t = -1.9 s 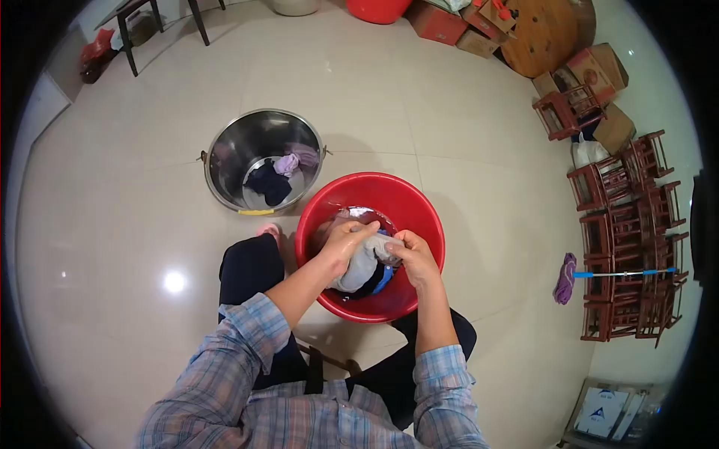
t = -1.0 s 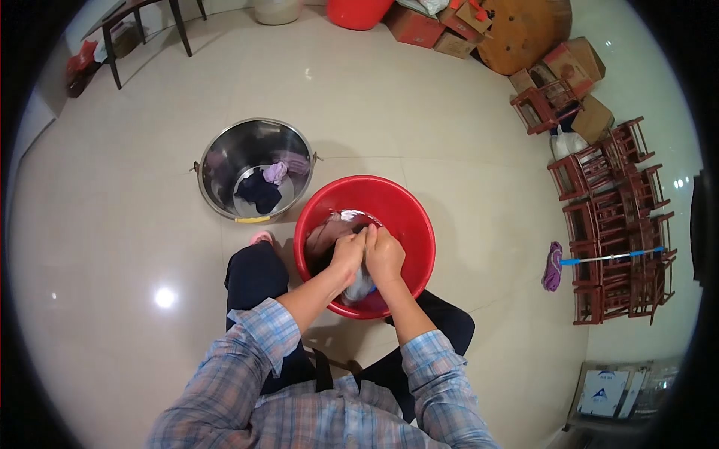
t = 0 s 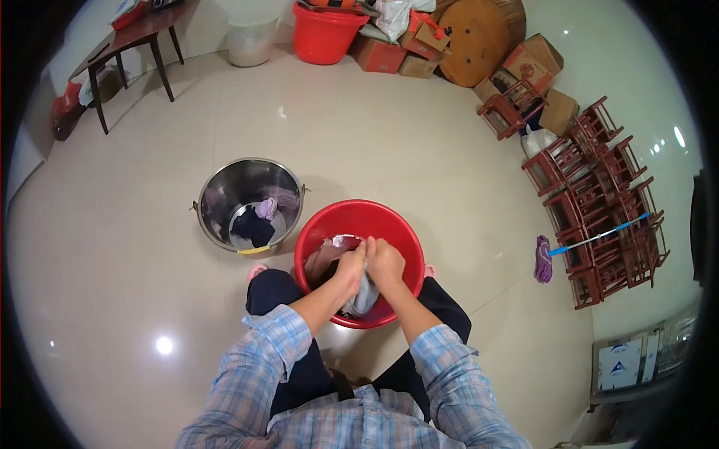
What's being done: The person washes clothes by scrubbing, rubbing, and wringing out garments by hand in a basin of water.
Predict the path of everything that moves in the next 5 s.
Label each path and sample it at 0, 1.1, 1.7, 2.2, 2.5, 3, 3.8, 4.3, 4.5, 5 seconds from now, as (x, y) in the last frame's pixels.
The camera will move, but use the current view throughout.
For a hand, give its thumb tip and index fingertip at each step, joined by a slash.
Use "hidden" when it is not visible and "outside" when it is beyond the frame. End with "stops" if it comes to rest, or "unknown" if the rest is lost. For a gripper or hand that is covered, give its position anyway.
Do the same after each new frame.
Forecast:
light gray garment: (365, 292) (355, 294) (369, 276) (368, 282) (364, 275) (359, 291) (352, 292) (371, 274) (371, 273) (368, 268)
left hand: (362, 239)/(373, 248) (354, 234)/(365, 244) (373, 239)/(385, 247) (379, 250)/(386, 256) (365, 240)/(372, 252) (356, 239)/(371, 248) (351, 239)/(363, 249) (367, 239)/(374, 251) (375, 246)/(380, 255) (368, 242)/(371, 250)
right hand: (370, 238)/(374, 250) (355, 245)/(361, 258) (407, 231)/(400, 236) (390, 237)/(380, 253) (375, 242)/(376, 258) (361, 241)/(366, 252) (355, 246)/(361, 258) (392, 244)/(393, 237) (391, 252)/(393, 235) (386, 248)/(385, 250)

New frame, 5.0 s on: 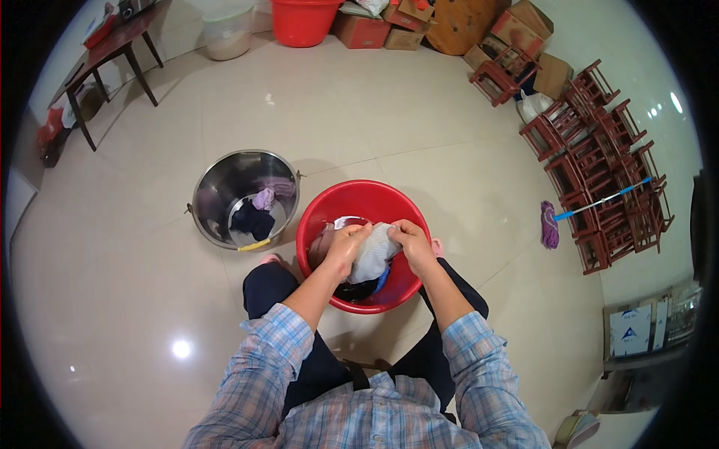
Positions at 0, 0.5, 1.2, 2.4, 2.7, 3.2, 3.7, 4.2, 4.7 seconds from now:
light gray garment: (373, 253) (365, 271) (368, 259) (364, 266) (360, 274) (370, 270) (372, 256) (380, 251) (374, 260)
left hand: (370, 225)/(374, 233) (355, 221)/(369, 234) (353, 216)/(364, 232) (350, 218)/(363, 231) (351, 218)/(363, 225) (380, 241)/(378, 247) (367, 229)/(377, 226) (366, 225)/(373, 227) (359, 232)/(355, 213)
right hand: (390, 229)/(389, 232) (366, 221)/(373, 233) (382, 221)/(372, 235) (366, 239)/(365, 249) (361, 229)/(369, 241) (389, 213)/(389, 226) (406, 229)/(379, 236) (403, 236)/(396, 228) (385, 250)/(379, 240)

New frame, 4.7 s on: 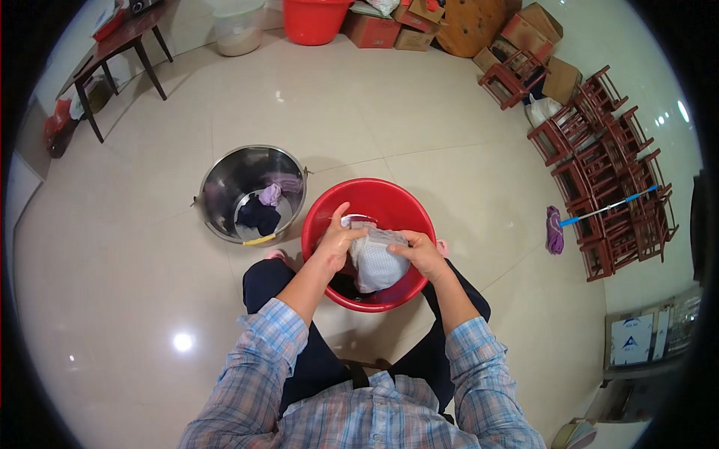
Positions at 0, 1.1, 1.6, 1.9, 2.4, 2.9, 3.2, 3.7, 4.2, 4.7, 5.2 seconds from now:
light gray garment: (379, 258) (377, 254) (368, 273) (365, 276) (370, 265) (364, 274) (367, 273) (377, 269) (377, 257) (358, 264) (373, 263)
left hand: (365, 230)/(361, 210) (355, 223)/(359, 221) (348, 221)/(361, 230) (343, 222)/(355, 226) (344, 214)/(352, 225) (346, 219)/(359, 231) (345, 221)/(358, 234) (382, 247)/(380, 250) (367, 224)/(369, 233) (351, 222)/(360, 229) (358, 222)/(369, 233)
right hand: (390, 248)/(384, 239) (392, 238)/(389, 236) (364, 227)/(372, 242) (358, 236)/(365, 246) (377, 252)/(371, 244) (361, 236)/(368, 249) (365, 237)/(372, 248) (395, 239)/(390, 248) (393, 251)/(388, 239) (361, 237)/(368, 250) (387, 235)/(378, 241)

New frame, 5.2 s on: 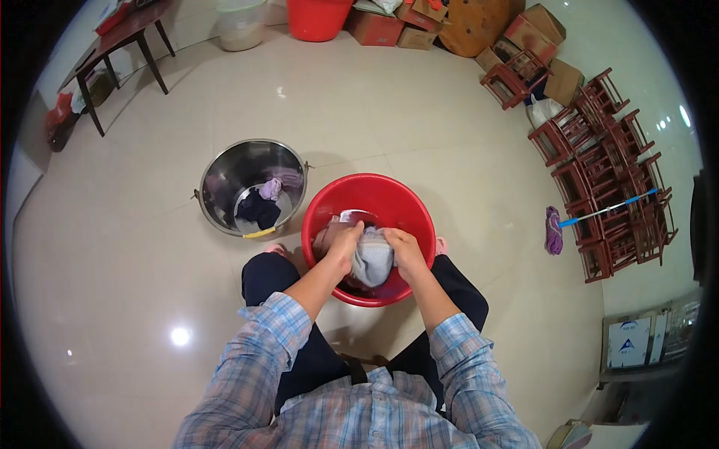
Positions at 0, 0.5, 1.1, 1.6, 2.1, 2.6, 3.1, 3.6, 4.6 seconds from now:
light gray garment: (373, 257) (363, 266) (381, 255) (373, 249) (354, 260) (366, 259) (369, 250) (372, 241) (371, 243)
left hand: (358, 217)/(369, 228) (351, 217)/(363, 229) (384, 245)/(380, 240) (360, 233)/(362, 222) (342, 215)/(348, 225) (351, 217)/(359, 227) (355, 218)/(358, 219) (356, 211)/(365, 218) (349, 216)/(356, 219)
right hand: (387, 230)/(378, 235) (359, 228)/(368, 236) (406, 215)/(397, 231) (393, 248)/(390, 238) (351, 238)/(359, 246) (368, 228)/(370, 237) (379, 240)/(376, 233) (391, 228)/(390, 220) (392, 227)/(390, 220)

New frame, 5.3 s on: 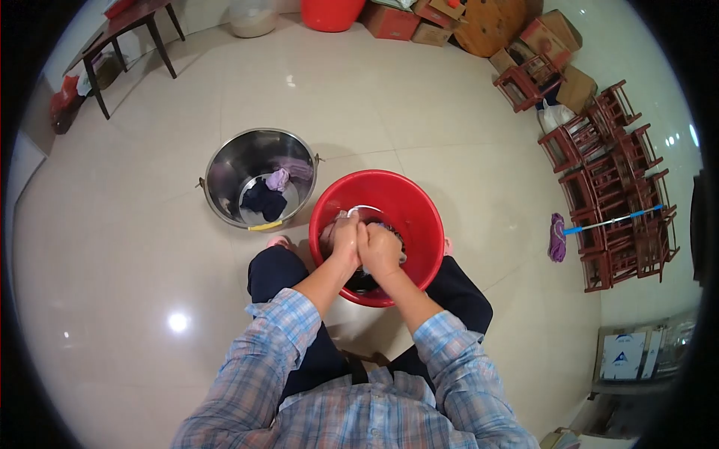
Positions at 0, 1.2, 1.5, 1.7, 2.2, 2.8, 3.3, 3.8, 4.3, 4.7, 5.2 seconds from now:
light gray garment: (364, 263) (363, 244) (370, 240) (370, 226) (382, 235) (365, 259) (376, 244) (368, 264) (371, 251) (367, 265) (386, 243)
left hand: (352, 209)/(363, 216) (365, 221)/(367, 221) (363, 219)/(363, 219) (352, 219)/(352, 216) (355, 203)/(370, 218) (354, 207)/(365, 219) (360, 206)/(369, 218) (362, 212)/(372, 220) (353, 208)/(361, 211) (359, 211)/(373, 217) (373, 213)/(374, 222)
right hand: (360, 225)/(368, 238) (363, 221)/(365, 217) (364, 216)/(367, 214) (374, 209)/(378, 205) (392, 220)/(395, 212) (357, 220)/(365, 231) (384, 214)/(384, 230) (363, 219)/(369, 233) (376, 220)/(375, 234) (364, 218)/(369, 233) (408, 207)/(396, 218)

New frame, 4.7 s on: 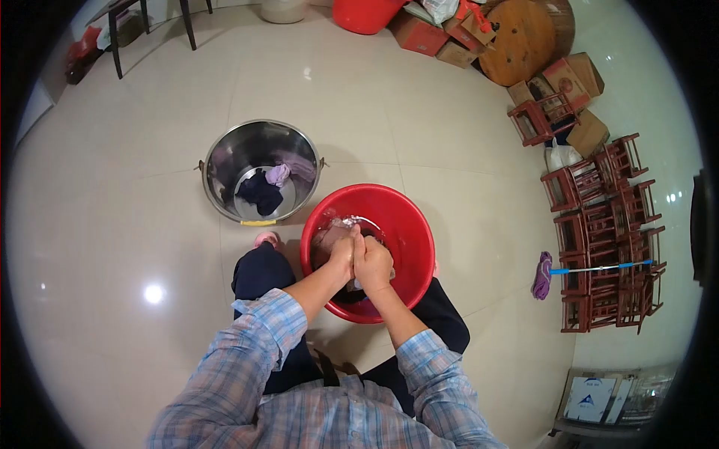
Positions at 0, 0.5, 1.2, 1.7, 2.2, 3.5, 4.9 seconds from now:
light gray garment: (356, 282) (378, 262) (356, 282) (373, 261) (365, 269) (393, 272) (362, 280)
left hand: (356, 225)/(369, 233) (370, 229)/(369, 239) (359, 226)/(369, 241) (351, 216)/(360, 237) (357, 226)/(369, 237) (375, 276)/(371, 260) (359, 234)/(369, 243)
right hand: (361, 235)/(364, 250) (406, 230)/(392, 239) (358, 241)/(364, 253) (388, 243)/(383, 249) (372, 234)/(374, 248) (408, 269)/(414, 265) (365, 234)/(369, 248)

